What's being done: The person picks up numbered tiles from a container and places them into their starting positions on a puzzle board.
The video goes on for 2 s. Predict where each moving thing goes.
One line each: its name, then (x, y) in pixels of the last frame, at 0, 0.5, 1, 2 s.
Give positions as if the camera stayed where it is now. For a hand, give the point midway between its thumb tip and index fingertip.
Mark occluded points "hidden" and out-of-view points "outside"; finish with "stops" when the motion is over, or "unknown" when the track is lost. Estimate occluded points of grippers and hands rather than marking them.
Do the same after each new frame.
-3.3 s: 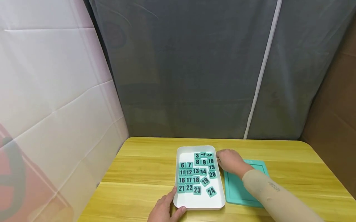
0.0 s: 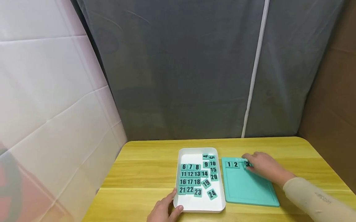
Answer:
right hand: (235, 162) (232, 164) (232, 165) (207, 157)

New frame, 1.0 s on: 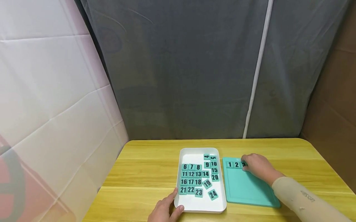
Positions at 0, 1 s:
right hand: (233, 165) (208, 158)

